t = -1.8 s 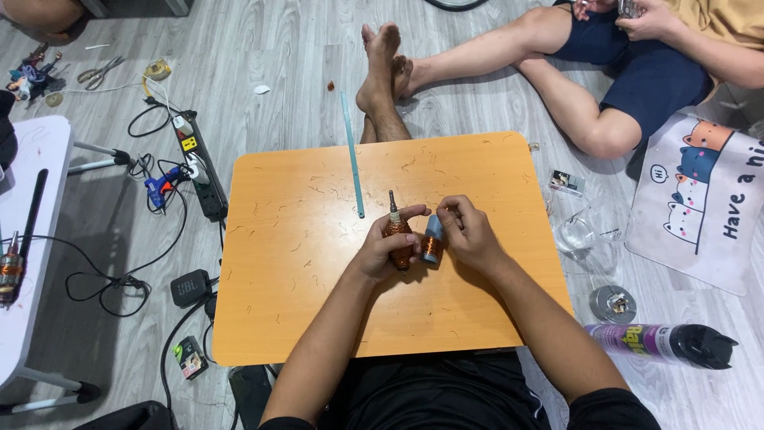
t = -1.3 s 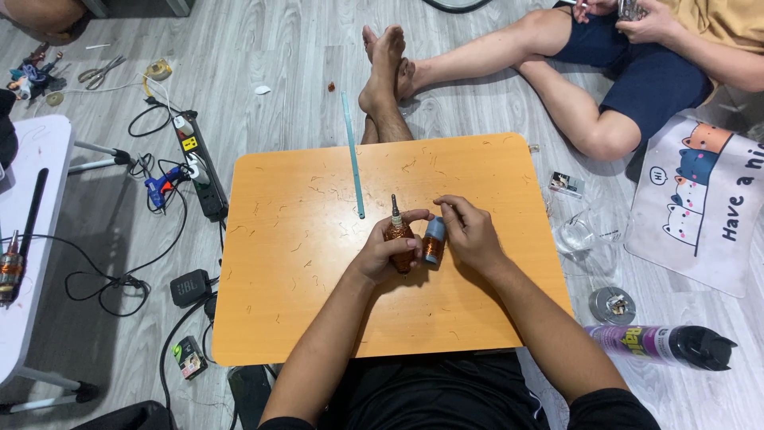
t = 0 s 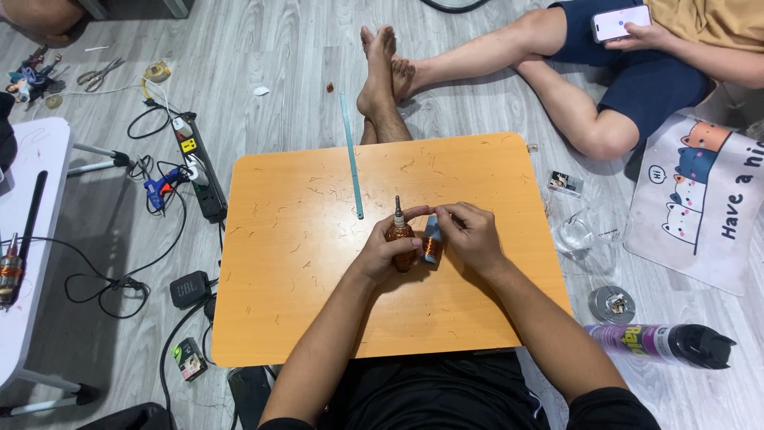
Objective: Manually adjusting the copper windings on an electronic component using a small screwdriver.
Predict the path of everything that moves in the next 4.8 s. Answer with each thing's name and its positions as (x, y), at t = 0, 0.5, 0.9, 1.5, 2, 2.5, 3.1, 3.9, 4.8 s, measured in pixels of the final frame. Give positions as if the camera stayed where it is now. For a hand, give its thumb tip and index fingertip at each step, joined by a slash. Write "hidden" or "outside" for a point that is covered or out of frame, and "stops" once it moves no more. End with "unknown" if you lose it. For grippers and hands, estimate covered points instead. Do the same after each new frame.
left hand: (418, 244)/(426, 208) (417, 244)/(422, 209) (416, 242)/(422, 207) (423, 245)/(429, 208) (423, 243)/(427, 206) (421, 242)/(427, 209) (418, 238)/(425, 206) (419, 235)/(423, 208) (414, 227)/(411, 216)
right hand: (437, 208)/(435, 213) (437, 209)/(440, 201) (435, 209)/(435, 207) (438, 208)/(438, 206) (437, 210)/(438, 207) (438, 206)/(438, 203) (435, 206)/(438, 203) (436, 210)/(433, 202) (429, 213)/(424, 202)

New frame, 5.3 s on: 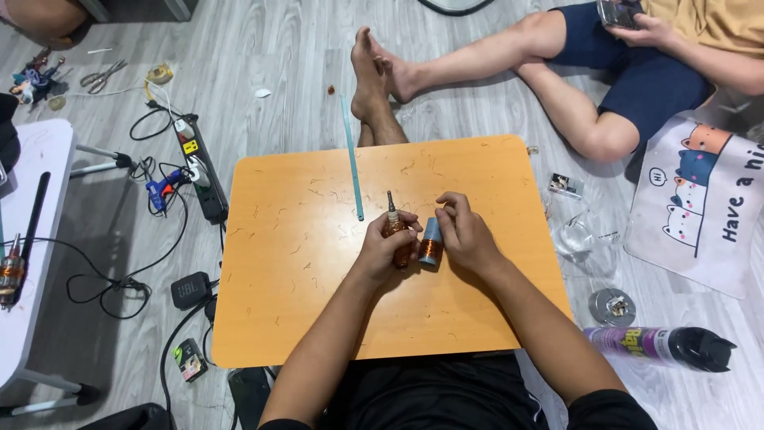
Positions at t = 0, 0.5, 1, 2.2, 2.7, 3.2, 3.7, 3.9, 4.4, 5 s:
left hand: (414, 234)/(412, 220) (421, 244)/(422, 227) (422, 242)/(420, 224) (419, 226)/(418, 232) (425, 238)/(416, 230) (426, 236)/(418, 231) (429, 234)/(421, 229) (430, 241)/(423, 231) (422, 239)/(418, 234) (420, 240)/(416, 232)
right hand: (441, 211)/(440, 204) (424, 226)/(425, 214) (429, 222)/(431, 213) (433, 217)/(431, 207) (431, 226)/(429, 220) (435, 217)/(428, 209) (434, 223)/(432, 221) (429, 227)/(427, 225) (441, 223)/(443, 222) (438, 223)/(428, 215)

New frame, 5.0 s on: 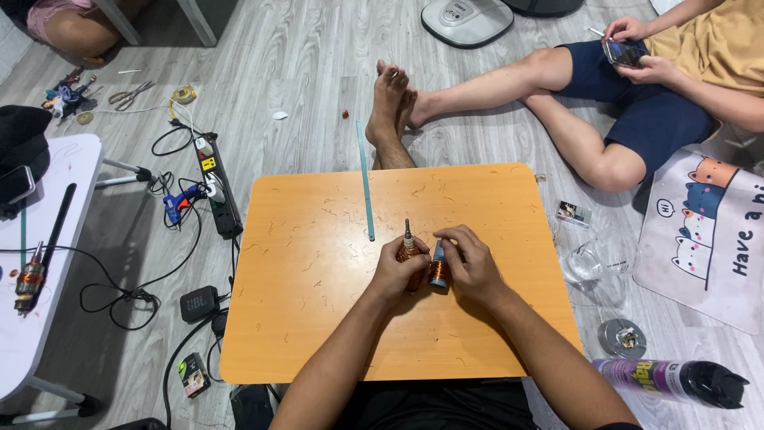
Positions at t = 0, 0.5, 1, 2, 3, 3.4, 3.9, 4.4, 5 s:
right hand: (445, 243)/(436, 235) (434, 243)/(438, 237) (430, 248)/(428, 243) (431, 243)/(430, 237) (439, 237)/(441, 237) (433, 243)/(433, 240) (427, 254)/(427, 244) (434, 246)/(433, 243) (434, 249)/(430, 245)

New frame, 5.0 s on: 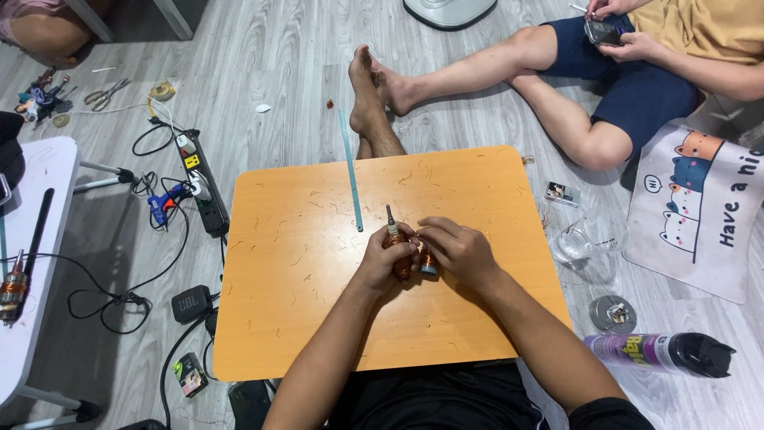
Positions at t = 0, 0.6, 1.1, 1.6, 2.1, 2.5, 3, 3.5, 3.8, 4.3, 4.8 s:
left hand: (414, 248)/(410, 234) (413, 246)/(407, 233) (416, 247)/(409, 236) (421, 252)/(417, 240) (414, 246)/(409, 235) (407, 233)/(399, 226) (405, 234)/(399, 218) (403, 233)/(395, 213) (402, 231)/(395, 212) (415, 239)/(407, 229) (421, 243)/(408, 232)
right hand: (425, 238)/(420, 234) (422, 245)/(418, 235) (424, 239)/(421, 237) (426, 232)/(426, 232) (427, 232)/(428, 230) (450, 216)/(452, 217) (453, 213)/(454, 215) (448, 215)/(447, 209) (453, 215)/(444, 204) (443, 220)/(434, 217) (433, 225)/(431, 226)

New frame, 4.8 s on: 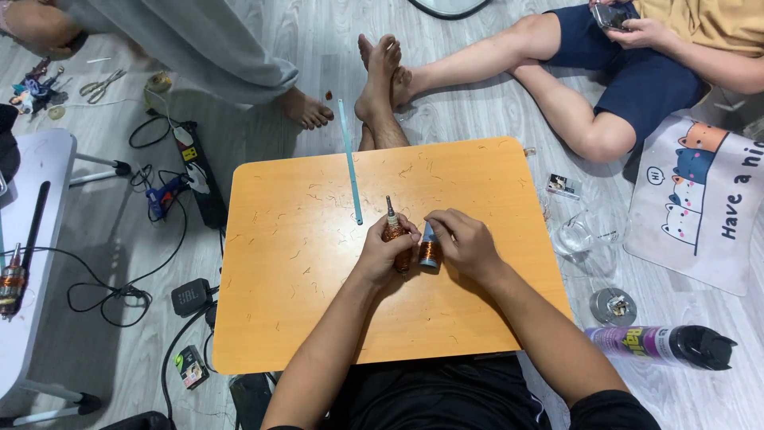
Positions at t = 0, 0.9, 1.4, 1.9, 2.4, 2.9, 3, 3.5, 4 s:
right hand: (430, 220)/(428, 221) (422, 232)/(421, 234) (423, 230)/(422, 225) (423, 238)/(418, 230) (421, 239)/(422, 233) (424, 239)/(418, 234) (426, 238)/(421, 234) stops

